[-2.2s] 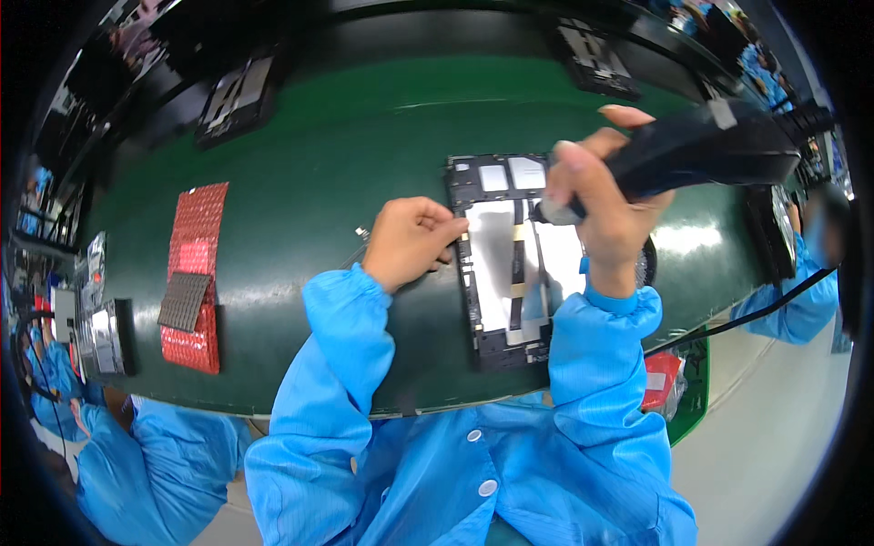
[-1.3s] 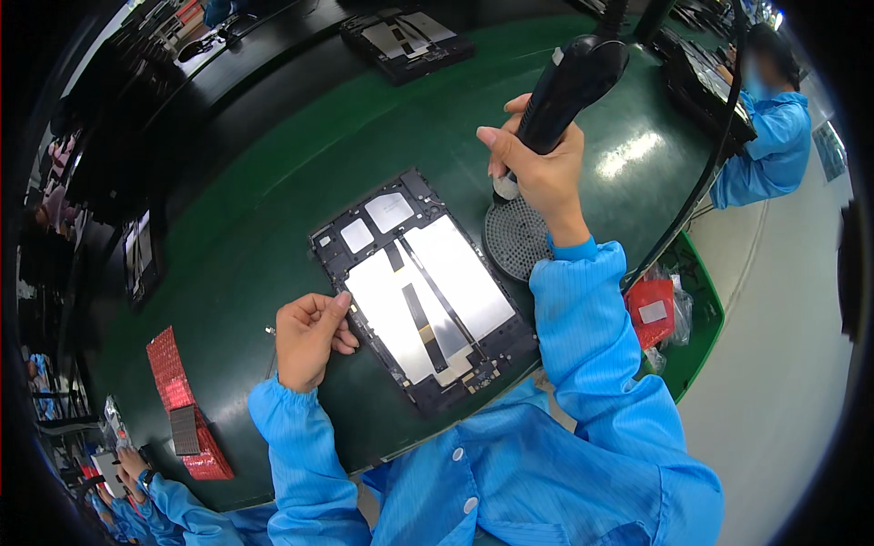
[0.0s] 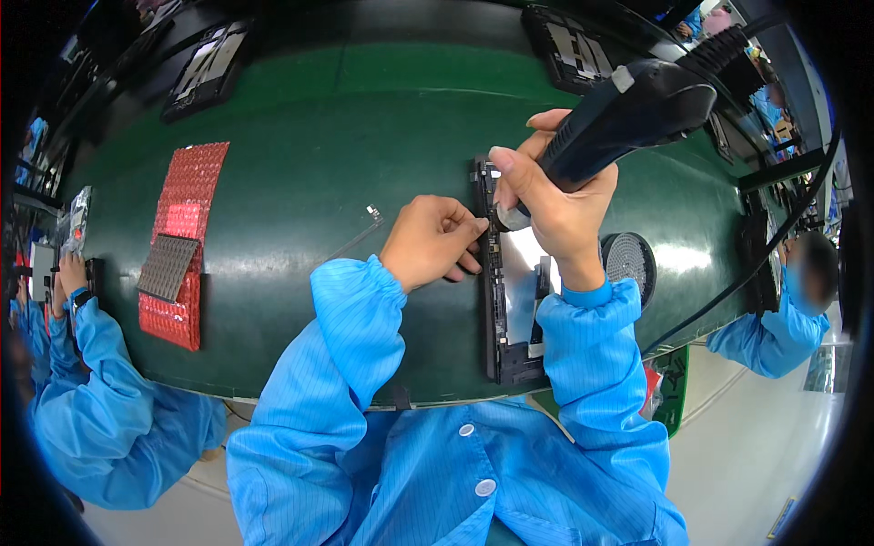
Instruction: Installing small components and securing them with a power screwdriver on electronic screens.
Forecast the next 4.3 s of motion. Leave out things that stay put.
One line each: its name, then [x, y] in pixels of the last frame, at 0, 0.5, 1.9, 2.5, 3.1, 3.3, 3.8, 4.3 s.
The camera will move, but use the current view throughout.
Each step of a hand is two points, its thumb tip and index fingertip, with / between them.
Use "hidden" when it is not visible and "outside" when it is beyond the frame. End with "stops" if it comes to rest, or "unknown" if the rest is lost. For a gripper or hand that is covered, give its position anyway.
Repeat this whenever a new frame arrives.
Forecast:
black power screwdriver: [612, 130] [615, 139] [709, 207] [649, 201] [626, 188] [613, 197] [578, 179] [639, 179]
black tablet screen assembly: [535, 273] [535, 273] [530, 233] [493, 141] [406, 38] [371, 18] [329, 23] [329, 23]
black tablet screen assembly: [574, 51] [574, 51] [574, 51] [574, 51] [574, 51] [574, 51] [551, 36] [582, 138]
left hand: [484, 223]/[477, 238] [484, 224]/[477, 238] [508, 336]/[522, 309] [434, 243]/[447, 201] [369, 93]/[363, 88] [316, 72]/[322, 66] [444, 65]/[479, 35] [452, 203]/[497, 155]
right hand: [496, 152]/[523, 126] [484, 177]/[516, 134] [652, 185]/[672, 169] [580, 214]/[601, 182] [560, 208]/[580, 184] [563, 216]/[581, 193] [561, 207]/[578, 182] [599, 198]/[614, 177]

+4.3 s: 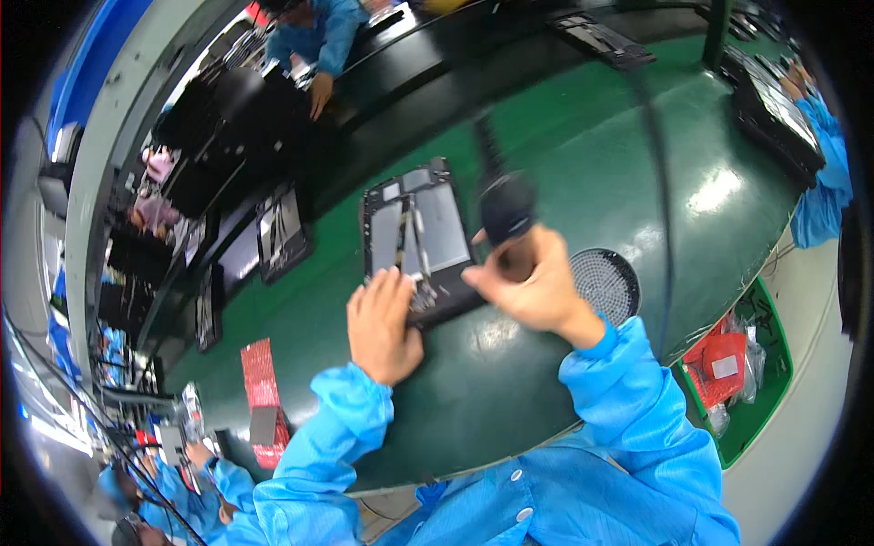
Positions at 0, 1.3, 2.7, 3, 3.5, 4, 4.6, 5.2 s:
black power screwdriver: [508, 221] [561, 206] [617, 179] [598, 178] [581, 184] [519, 285] [374, 275] [378, 276]
black tablet screen assembly: [419, 243] [475, 351] stops
small component with thin wire: hidden [359, 375] hidden [392, 357] [372, 374] [404, 363] [408, 355] [405, 355]
left hand: [402, 328]/[406, 278] [369, 369]/[356, 359] [457, 373]/[451, 365] [392, 360]/[386, 355] [366, 369]/[361, 363] [420, 351]/[419, 347] [426, 343]/[414, 342] [425, 342]/[417, 342]
right hand: [470, 277]/[479, 243] [499, 239]/[514, 206] [547, 222]/[566, 194] [528, 222]/[550, 198] [519, 228]/[536, 196] [438, 313]/[447, 254] [346, 341]/[343, 302] [354, 338]/[348, 307]

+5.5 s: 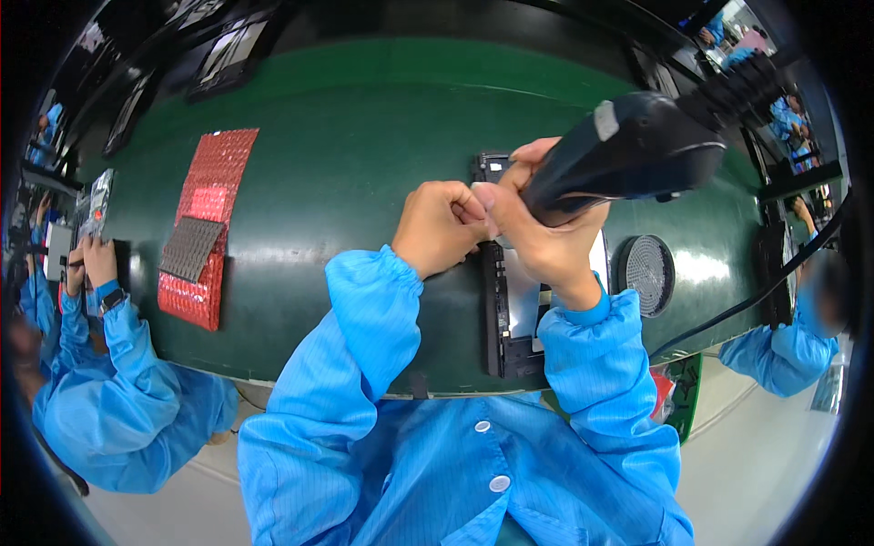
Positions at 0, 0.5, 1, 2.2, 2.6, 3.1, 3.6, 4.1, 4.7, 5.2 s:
black power screwdriver: [617, 157] [756, 231] [727, 209] [596, 107] [600, 110] [606, 118] [701, 205] [670, 189] [612, 188] [559, 124]
black tablet screen assembly: [539, 269] [539, 269] [539, 269] [539, 269] [539, 269] [539, 269] [518, 146] [449, 36] [440, 31] hidden
small component with thin wire: [483, 232] [479, 236] [469, 237] [491, 215] [492, 213] hidden hidden hidden hidden hidden
left hand: [484, 228]/[479, 224] [481, 230]/[459, 225] [468, 229]/[454, 223] [481, 213]/[478, 218] [483, 214]/[480, 218] [489, 233]/[483, 227] [502, 241]/[508, 214] [364, 154]/[369, 121] [400, 111]/[386, 83] [306, 267]/[330, 223]
right hand: [477, 194]/[506, 154] [695, 203]/[713, 193] [679, 190]/[696, 185] [484, 145]/[510, 116] [486, 151]/[511, 117] [498, 149]/[527, 114] [629, 185]/[658, 169] [591, 197]/[614, 172] [559, 207]/[579, 189] [545, 189]/[569, 145]

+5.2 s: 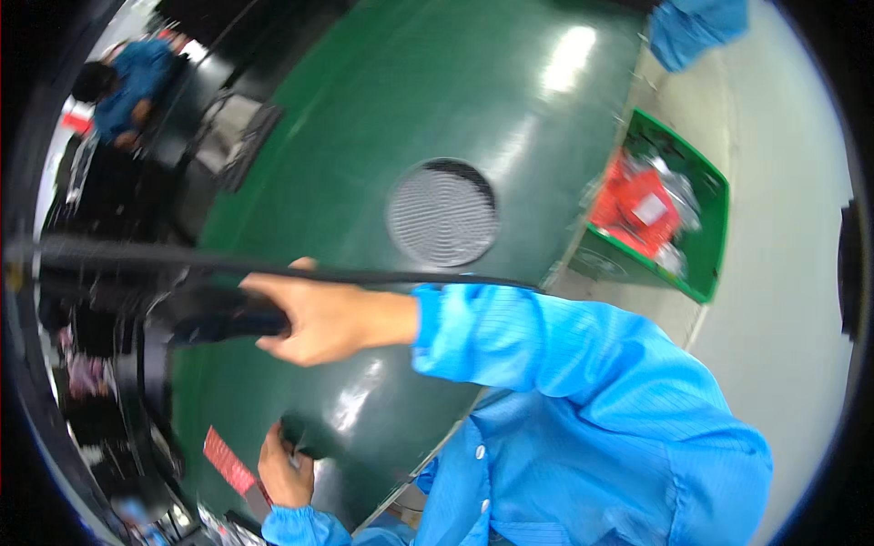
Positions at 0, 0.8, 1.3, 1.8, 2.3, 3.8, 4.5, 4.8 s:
black power screwdriver: [218, 314] [197, 292] [176, 334] [311, 209] [316, 211] [274, 225] [283, 211] [283, 176]
panel of small circuit boards: [252, 512] [252, 512] [252, 512] [252, 512] [249, 498] [320, 386] [334, 399] [329, 401]
left hand: [299, 459]/[280, 428] [397, 441]/[408, 429] [586, 388]/[597, 350] [293, 505]/[287, 492] [258, 495]/[253, 494] [328, 404]/[329, 373] [326, 397]/[311, 380] [318, 392]/[309, 376]
right hand: [270, 342]/[244, 299] [262, 305]/[254, 281] [262, 327]/[245, 291] [282, 302]/[271, 267] [286, 303]/[276, 267] [285, 300]/[280, 269] [283, 290]/[263, 196] [303, 359]/[296, 353]

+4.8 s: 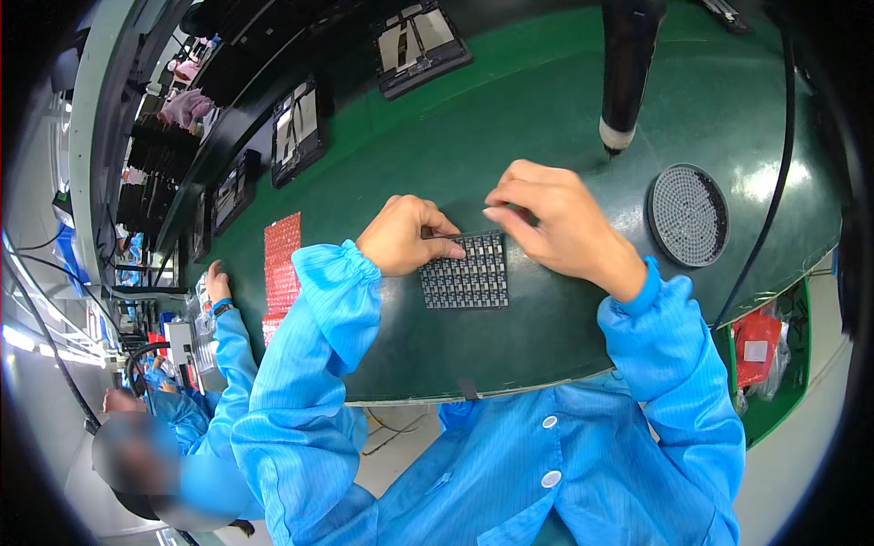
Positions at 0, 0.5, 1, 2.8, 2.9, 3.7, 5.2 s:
black power screwdriver: [628, 68] [628, 68] [628, 68] [500, 187] [494, 189] [777, 117] [790, 117]
black tablet screen assembly: [419, 48] [419, 48] [419, 48] [358, 64] [358, 64] [534, 217] [541, 217]
round gray screw tray: [687, 214] [687, 214] [687, 214] [687, 214] [687, 214] [687, 214] [704, 182]
panel of small circuit boards: [464, 270] [466, 274] [469, 281] [359, 251] stops
left hand: [457, 256]/[456, 236] [458, 260]/[457, 243] [458, 258]/[455, 248] [340, 132]/[351, 102] [337, 128]/[346, 100] [525, 346]/[519, 292] [704, 238]/[708, 149]
right hand: [502, 214]/[502, 204] [489, 244]/[499, 233] [500, 251]/[501, 241] [499, 228]/[503, 157] [498, 226]/[504, 156] [705, 117]/[727, 96] [745, 103]/[766, 110]

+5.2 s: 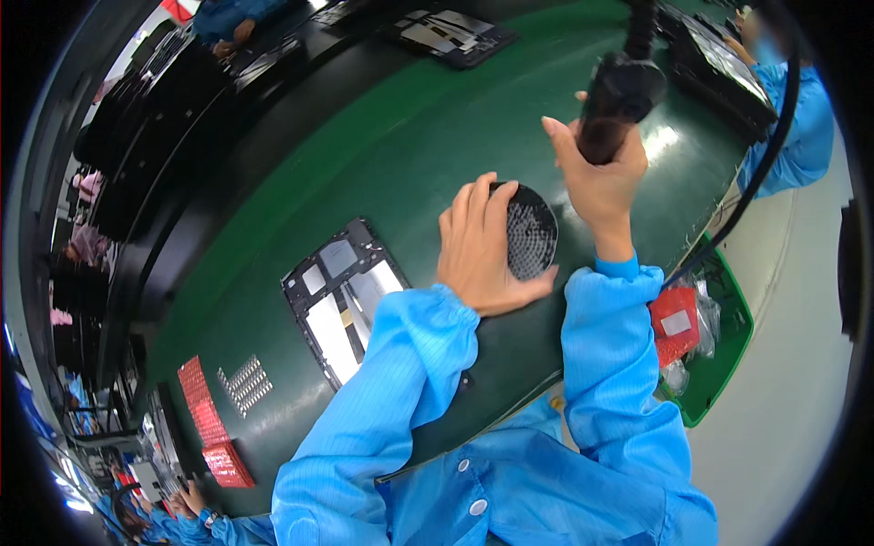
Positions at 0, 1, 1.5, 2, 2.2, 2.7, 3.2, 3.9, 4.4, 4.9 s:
black power screwdriver: [615, 109] [584, 107] [577, 100] [591, 113] [582, 162] [513, 191] [502, 202] [375, 296] [383, 291] [276, 313]
round gray screw tray: [520, 232] [476, 184] [486, 291] [489, 305] [479, 317] stops
panel of small circuit boards: [246, 385] [246, 385] [246, 385] [246, 385] [246, 385] [246, 385] [246, 385] [261, 372] [290, 375] [268, 391]
left hand: [542, 283]/[516, 196] [511, 202]/[457, 154] [440, 297]/[438, 286] [542, 394]/[515, 344] [460, 411]/[436, 368] [415, 430]/[401, 403] [430, 435]/[411, 412] [252, 384]/[237, 370] [268, 386]/[264, 383] [321, 348]/[322, 344]
right hand: [549, 125]/[580, 117] [530, 128]/[565, 119] [534, 123]/[561, 101] [518, 132]/[545, 104] [475, 206]/[503, 161] [426, 252]/[447, 205] [419, 260]/[436, 208] [326, 316]/[321, 243] [335, 317]/[328, 242] [260, 365]/[250, 315]

